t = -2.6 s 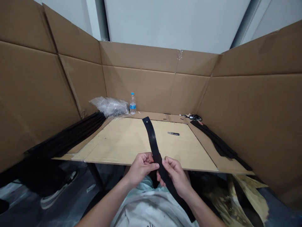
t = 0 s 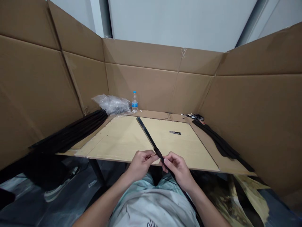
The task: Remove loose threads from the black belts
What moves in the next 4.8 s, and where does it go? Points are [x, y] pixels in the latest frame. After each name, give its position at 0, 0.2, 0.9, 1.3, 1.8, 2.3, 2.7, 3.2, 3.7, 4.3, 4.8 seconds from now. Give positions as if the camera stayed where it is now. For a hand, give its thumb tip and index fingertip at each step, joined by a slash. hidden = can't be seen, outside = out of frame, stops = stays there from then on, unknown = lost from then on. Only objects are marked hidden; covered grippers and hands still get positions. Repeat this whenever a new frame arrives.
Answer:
left hand: [159, 158]/[158, 165] [162, 163]/[162, 163] [165, 167]/[165, 172] [162, 160]/[162, 168] [162, 164]/[161, 164] [164, 166]/[163, 170] [163, 164]/[162, 172] [164, 163]/[161, 171] [161, 158]/[159, 168] [161, 162]/[162, 167] [160, 167]/[161, 168]
right hand: [164, 160]/[164, 163] [161, 162]/[159, 158] [166, 158]/[164, 169] [166, 158]/[166, 167] [160, 171]/[158, 160] [158, 171]/[167, 168] [164, 159]/[167, 169] [165, 156]/[160, 172] [165, 156]/[160, 170] [160, 167]/[163, 168] [164, 161]/[165, 168]

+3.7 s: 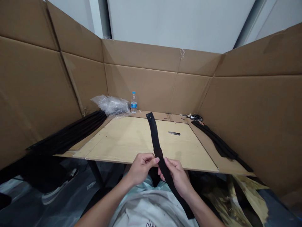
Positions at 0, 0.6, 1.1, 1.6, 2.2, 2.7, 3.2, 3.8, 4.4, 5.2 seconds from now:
black belt with thread wrapped around it: [160, 159] [159, 161] [158, 162] [153, 172] [151, 175] [155, 166] [157, 163] [161, 162] [158, 162] [158, 161]
left hand: [160, 159]/[158, 169] [160, 163]/[161, 168] [159, 169]/[160, 169] [153, 164]/[155, 168] [156, 165]/[154, 169] [154, 166]/[154, 166] [157, 168]/[155, 166] [160, 164]/[156, 168] [161, 169]/[158, 160] [162, 167]/[160, 169]
right hand: [165, 157]/[159, 172] [159, 169]/[162, 169] [163, 162]/[164, 169] [159, 170]/[161, 176] [156, 173]/[159, 178] [160, 165]/[163, 171] [161, 162]/[164, 169] [165, 157]/[163, 170] [157, 176]/[157, 170] [162, 159]/[163, 171]

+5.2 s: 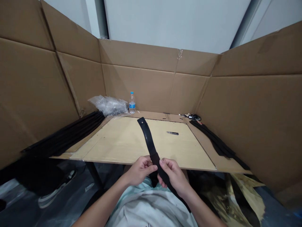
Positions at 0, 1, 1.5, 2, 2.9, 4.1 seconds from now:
black belt with thread wrapped around it: [156, 161] [153, 164] [147, 153] [147, 158] [145, 151] [141, 140]
left hand: [159, 167]/[158, 169] [152, 162]/[151, 167] [143, 149]/[136, 158] [146, 152]/[138, 159] [142, 148]/[134, 155] [142, 141]/[137, 149]
right hand: [160, 159]/[161, 171] [152, 181]/[152, 166] [158, 161]/[150, 168] [152, 169]/[156, 172] [162, 161]/[163, 175] [167, 166]/[162, 155]

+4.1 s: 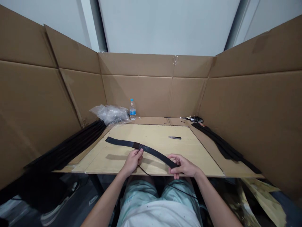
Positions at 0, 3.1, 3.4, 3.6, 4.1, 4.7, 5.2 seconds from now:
black belt with thread wrapped around it: [143, 148] [120, 145] [121, 145] [127, 147] [142, 155] [141, 152] [141, 149]
left hand: [144, 148]/[139, 157] [125, 144]/[120, 150] [125, 145]/[120, 151] [129, 146]/[124, 152] [142, 152]/[138, 158] [144, 150]/[137, 160] [142, 148]/[136, 158]

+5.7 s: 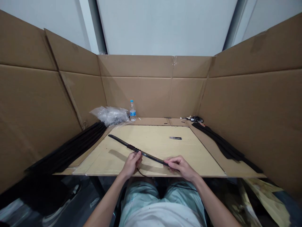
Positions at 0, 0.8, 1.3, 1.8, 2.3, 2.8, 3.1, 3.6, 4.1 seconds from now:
right hand: [167, 165]/[165, 166] [166, 162]/[168, 164] [163, 170]/[162, 159] [165, 164]/[166, 167] [165, 166]/[165, 165] [161, 169]/[162, 162] [164, 166]/[164, 163] [163, 165]/[165, 164] [165, 162]/[166, 167]

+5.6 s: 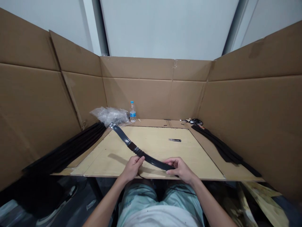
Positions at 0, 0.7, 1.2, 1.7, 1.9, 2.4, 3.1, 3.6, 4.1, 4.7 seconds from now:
black belt with thread wrapped around it: [142, 154] [138, 156] [141, 153] [143, 152] [143, 152] [157, 164] [159, 166] [161, 166] stops
left hand: [145, 156]/[137, 166] [146, 159]/[137, 167] [146, 155]/[137, 165] [147, 154]/[145, 156] [146, 153]/[145, 156] [162, 170]/[161, 175] [163, 171]/[156, 173] [163, 170]/[159, 173] stops
right hand: [165, 174]/[164, 163] [163, 172]/[160, 162] [165, 166]/[164, 169] [165, 170]/[162, 160] [166, 172]/[163, 160] [162, 172]/[164, 174] [162, 169]/[161, 177] [164, 166]/[165, 181] [163, 167]/[161, 178] [164, 165]/[168, 187]

